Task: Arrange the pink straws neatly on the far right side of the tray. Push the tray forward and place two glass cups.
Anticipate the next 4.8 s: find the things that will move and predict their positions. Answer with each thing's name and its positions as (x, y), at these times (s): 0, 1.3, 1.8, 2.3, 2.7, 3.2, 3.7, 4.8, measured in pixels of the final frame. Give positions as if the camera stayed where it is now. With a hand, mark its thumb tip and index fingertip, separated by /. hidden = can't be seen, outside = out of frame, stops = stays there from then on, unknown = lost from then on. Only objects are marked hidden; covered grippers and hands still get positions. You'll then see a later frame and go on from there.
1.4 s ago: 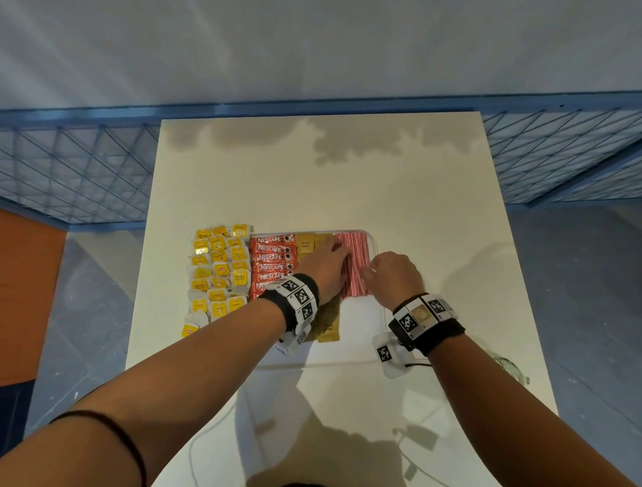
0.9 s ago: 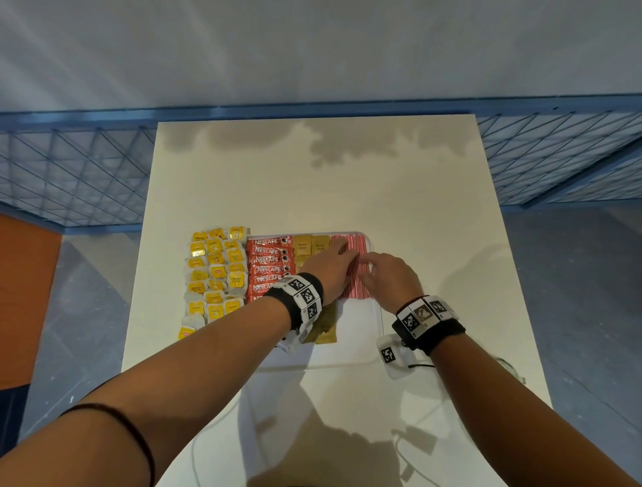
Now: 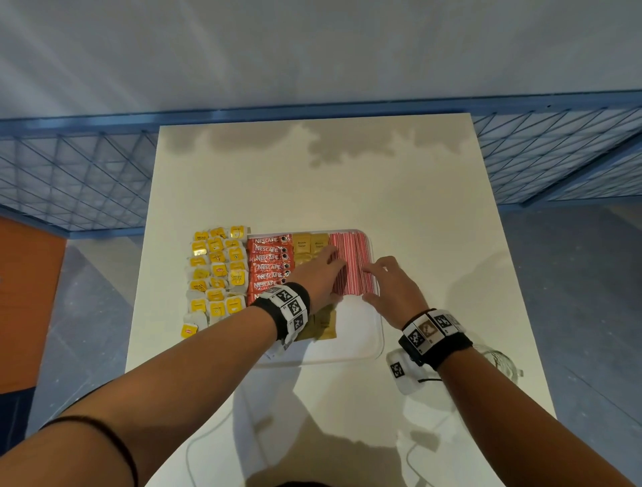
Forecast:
white tray with sachets: (284, 298) (284, 298) (285, 300) (274, 314) (258, 309) (232, 275) (228, 233) (246, 174)
bunch of pink straws: (352, 262) (351, 266) (351, 266) (342, 279) (335, 269) (323, 232) (314, 184) (308, 139)
left hand: (340, 297)/(343, 259) (207, 348)/(185, 331) (207, 347)/(192, 345) (180, 345)/(180, 358) (155, 341)/(162, 354) (93, 314)/(114, 325) (93, 270)/(115, 283) (163, 192)/(164, 202)
right hand: (366, 294)/(366, 266) (362, 325)/(386, 300) (352, 327)/(382, 314) (365, 329)/(369, 335) (363, 329)/(363, 331) (354, 304)/(348, 307) (346, 247)/(341, 250) (327, 176)/(326, 184)

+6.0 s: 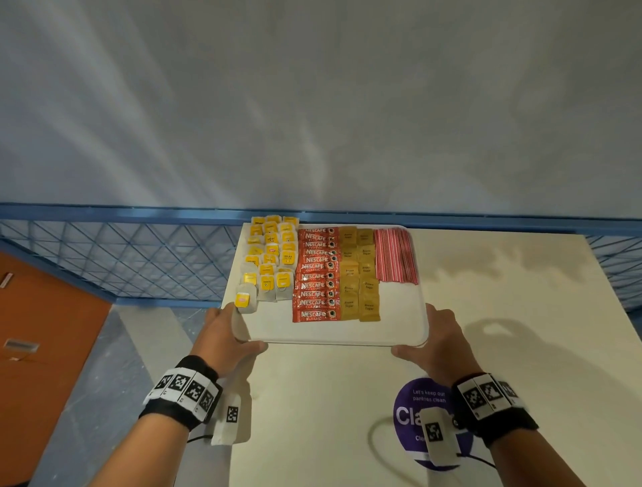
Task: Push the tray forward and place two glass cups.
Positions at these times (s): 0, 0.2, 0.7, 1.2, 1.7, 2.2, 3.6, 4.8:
left hand: (266, 345)/(247, 315) (264, 342)/(247, 310) (265, 342)/(248, 312) (251, 342)/(230, 315) (264, 427)/(256, 389) outside outside outside
right hand: (393, 356)/(418, 319) (392, 353)/(418, 316) (392, 348)/(418, 313) (406, 342)/(428, 312) (456, 434)/(460, 398) outside outside outside

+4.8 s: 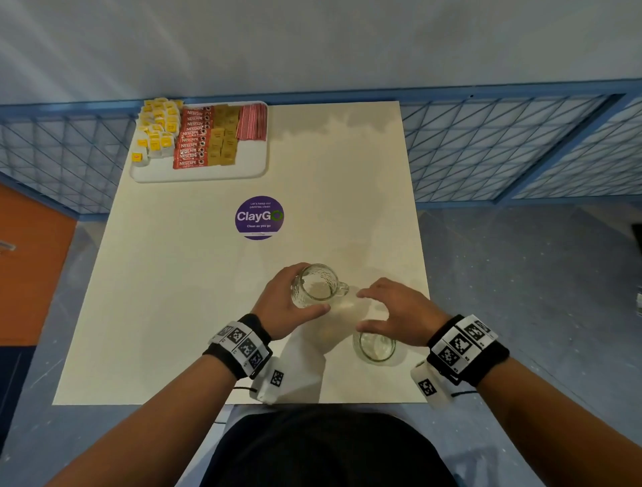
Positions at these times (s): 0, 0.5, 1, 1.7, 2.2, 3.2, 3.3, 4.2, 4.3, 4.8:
clear glass mug: (316, 286) (315, 289) (292, 271) (245, 208) (249, 195) (259, 185) hidden hidden hidden (252, 195)
clear glass mug: (376, 343) (372, 342) (351, 309) (302, 203) (291, 174) (292, 168) (292, 168) (290, 162) (287, 153) (282, 110)
left hand: (328, 306)/(312, 267) (327, 309)/(311, 272) (304, 289)/(287, 255) (255, 215)/(238, 192) (258, 197)/(245, 177) (273, 176)/(264, 154) (284, 182)/(279, 159) (291, 175)/(284, 163) (288, 167)/(282, 154) (280, 125)/(274, 101)
right hand: (357, 325)/(355, 291) (370, 367)/(364, 318) (345, 326)/(343, 287) (299, 215)/(300, 185) (290, 185)/(291, 160) (315, 165)/(315, 159) (319, 170)/(316, 166) (310, 163)/(308, 163) (308, 154)/(306, 156) (301, 110)/(300, 112)

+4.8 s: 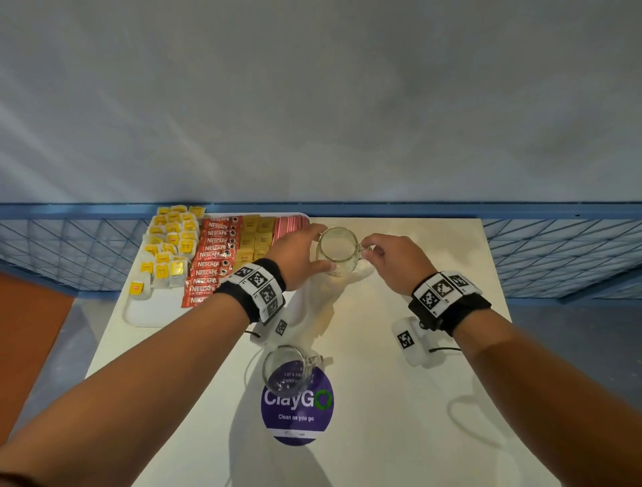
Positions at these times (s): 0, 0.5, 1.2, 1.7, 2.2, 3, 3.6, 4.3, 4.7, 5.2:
clear glass mug: (288, 371) (288, 371) (288, 371) (288, 371) (288, 371) (294, 367) (328, 315) (333, 278) stops
clear glass mug: (338, 248) (333, 231) stops
left hand: (334, 268)/(326, 231) (331, 244)/(326, 219) (326, 241)/(316, 211) (302, 262)/(298, 240) (272, 356)/(268, 333) (297, 392)/(281, 348) (330, 338)/(316, 298) (335, 295)/(324, 261) (316, 247)/(312, 227) (320, 230)/(318, 215)
right hand: (365, 249)/(361, 247) (357, 229)/(354, 231) (356, 225)/(356, 217) (340, 270)/(339, 261) (327, 352)/(319, 344) (323, 365)/(316, 358) (355, 321)/(349, 315) (360, 281)/(354, 274) (366, 239)/(363, 228) (355, 224)/(348, 220)

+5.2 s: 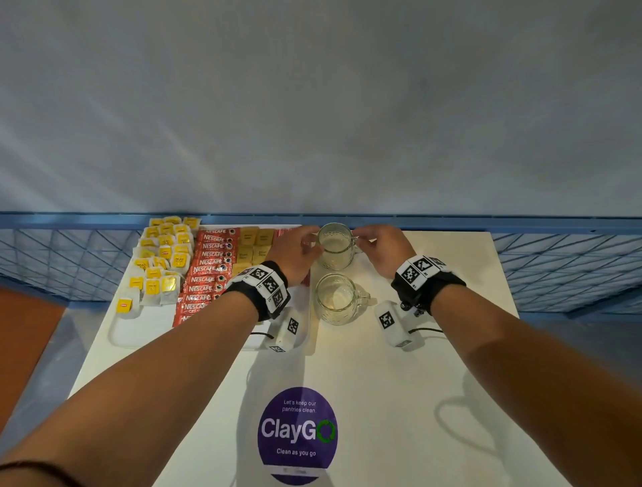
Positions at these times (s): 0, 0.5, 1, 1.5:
left hand: (322, 245)/(320, 229) (321, 247)/(319, 233) (333, 315)/(323, 269) (331, 305)/(326, 267)
right hand: (360, 239)/(352, 234) (356, 242)/(349, 237) (353, 293)/(353, 273) (350, 290)/(346, 272)

